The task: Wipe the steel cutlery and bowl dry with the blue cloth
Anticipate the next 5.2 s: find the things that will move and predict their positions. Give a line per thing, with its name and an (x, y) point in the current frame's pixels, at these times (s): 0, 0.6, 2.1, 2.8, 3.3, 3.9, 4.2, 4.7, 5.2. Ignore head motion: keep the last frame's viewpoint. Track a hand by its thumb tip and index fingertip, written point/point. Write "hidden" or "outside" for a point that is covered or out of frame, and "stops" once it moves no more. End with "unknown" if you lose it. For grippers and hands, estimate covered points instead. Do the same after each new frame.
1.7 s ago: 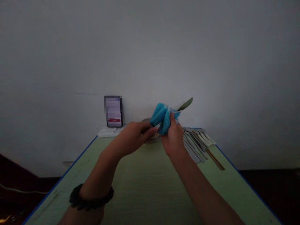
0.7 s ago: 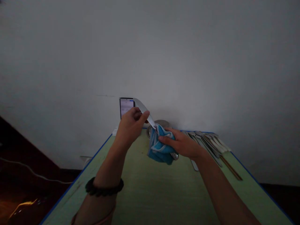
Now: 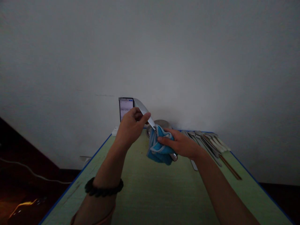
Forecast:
steel table knife: (155, 128) (151, 122) (155, 121) (156, 124) (156, 121) (170, 129) (183, 123) (178, 135) (179, 136)
blue cloth: (160, 146) (176, 149) (184, 146) (179, 145) (184, 142) (177, 140) (180, 122) (189, 119) (200, 114)
left hand: (151, 114)/(148, 117) (142, 108)/(139, 111) (137, 106)/(138, 111) (138, 108)/(139, 113) (137, 105)/(139, 110) (160, 118)/(158, 124) (163, 132)/(168, 135) (172, 156)/(165, 163) (170, 156)/(164, 162)
right hand: (159, 139)/(156, 138) (172, 143)/(168, 143) (181, 141)/(179, 144) (175, 139)/(176, 144) (179, 137)/(179, 141) (172, 131)/(172, 135) (185, 112)/(178, 116) (199, 111)/(194, 113) (210, 109)/(194, 113)

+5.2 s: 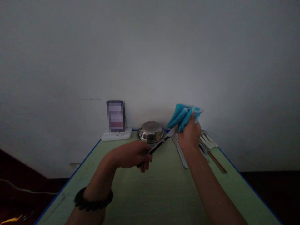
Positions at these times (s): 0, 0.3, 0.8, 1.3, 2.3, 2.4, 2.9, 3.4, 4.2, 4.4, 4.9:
steel table knife: (165, 139) (173, 142) (161, 141) (153, 132) (153, 127) (155, 128) (175, 136) (194, 138) (184, 143) stops
blue cloth: (184, 117) (198, 117) (211, 118) (177, 114) (177, 131) (168, 145) (176, 169) (180, 176) (162, 165) stops
left hand: (157, 160)/(150, 166) (164, 160)/(159, 169) (149, 156)/(142, 166) (152, 145)/(148, 153) (146, 145)/(141, 154) (151, 144)/(146, 153) (172, 151)/(168, 156) (181, 170)/(183, 169) (184, 161)/(185, 150) (184, 161)/(186, 152) (180, 151)/(183, 146)
right hand: (193, 111)/(180, 115) (212, 107)/(202, 117) (214, 108)/(213, 119) (188, 111)/(179, 107) (179, 126)/(176, 128) (169, 140)/(166, 140) (178, 136)/(172, 138) (194, 139)/(190, 140) (188, 142)/(182, 139) (186, 141)/(181, 139) (186, 143)/(182, 142)

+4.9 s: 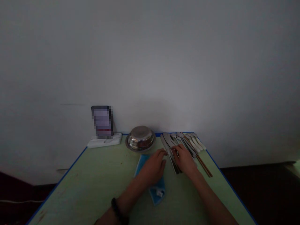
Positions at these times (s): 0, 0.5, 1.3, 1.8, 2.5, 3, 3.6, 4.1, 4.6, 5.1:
blue cloth: (150, 178) (150, 178) (146, 181) (144, 180) (157, 166) (175, 152) (167, 135) (136, 155) (144, 158) (152, 146)
steel bowl: (141, 138) (141, 138) (141, 138) (142, 138) (133, 142) (123, 159) (134, 167) (142, 171) (139, 166) (142, 146)
left hand: (166, 160)/(170, 154) (135, 155)/(139, 129) (135, 152)/(143, 134) (129, 145)/(139, 131) (114, 138)/(121, 125) (111, 144)/(116, 138) (123, 148)/(128, 145) (130, 149)/(138, 149) (131, 147)/(137, 141) (128, 134)/(132, 134)
right hand: (174, 149)/(171, 148) (156, 153)/(155, 148) (146, 184)/(148, 171) (144, 188)/(145, 168) (158, 162)/(156, 158) (175, 134)/(172, 133) (175, 127)/(174, 122) (151, 168)/(149, 152) (149, 149)/(154, 135) (157, 136)/(163, 137)

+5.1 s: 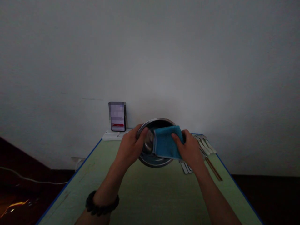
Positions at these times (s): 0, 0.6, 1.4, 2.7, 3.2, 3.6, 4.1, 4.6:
blue cloth: (168, 142) (164, 149) (168, 146) (172, 141) (169, 143) (181, 133) (166, 141) (160, 138)
steel bowl: (157, 142) (159, 162) (156, 154) hidden (166, 146) (162, 140) (169, 145) (170, 144)
left hand: (147, 130)/(149, 130) (153, 150)/(157, 150) (151, 143)/(153, 136) unknown
right hand: (173, 134)/(176, 136) (166, 148)/(162, 140) (169, 142)/(165, 140) (179, 133)/(178, 133) (177, 134)/(177, 131) (181, 136)/(186, 126) (169, 137)/(170, 131) (160, 143)/(160, 130)

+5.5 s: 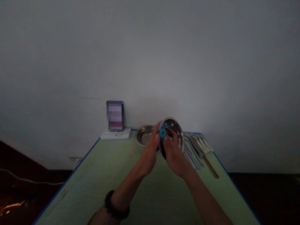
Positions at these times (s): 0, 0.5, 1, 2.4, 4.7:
blue cloth: (163, 134) (157, 134) (153, 138) (162, 138) (164, 157)
steel bowl: (171, 139) (164, 139) (162, 140) (161, 140) (162, 164)
left hand: (157, 134)/(162, 123) (151, 133)/(154, 123) (146, 129)/(152, 121) (150, 128)/(153, 121) (161, 138)/(166, 134)
right hand: (165, 139)/(160, 128) (157, 142)/(153, 129) (152, 148)/(148, 132) (158, 148)/(160, 133) (162, 141)/(171, 132)

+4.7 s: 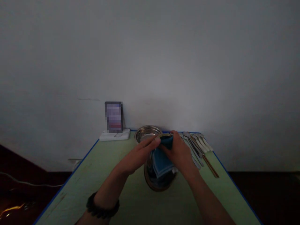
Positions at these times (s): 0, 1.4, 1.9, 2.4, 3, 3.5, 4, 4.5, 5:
blue cloth: (163, 157) (145, 144) (159, 133) (162, 136) (166, 140) (173, 143) (176, 136) (189, 122) (164, 129)
steel bowl: (160, 165) (144, 131) (153, 134) (157, 136) (158, 140) (161, 142) (163, 145) (159, 142) (163, 145)
left hand: (160, 138)/(165, 134) (127, 124)/(132, 117) (137, 128)/(141, 119) (142, 128)/(147, 119) (144, 127)/(150, 119) (145, 128)/(152, 119) (150, 130)/(156, 125) (146, 127)/(152, 122) (150, 129)/(157, 123)
right hand: (160, 142)/(170, 132) (150, 150)/(148, 137) (162, 138)/(171, 124) unknown

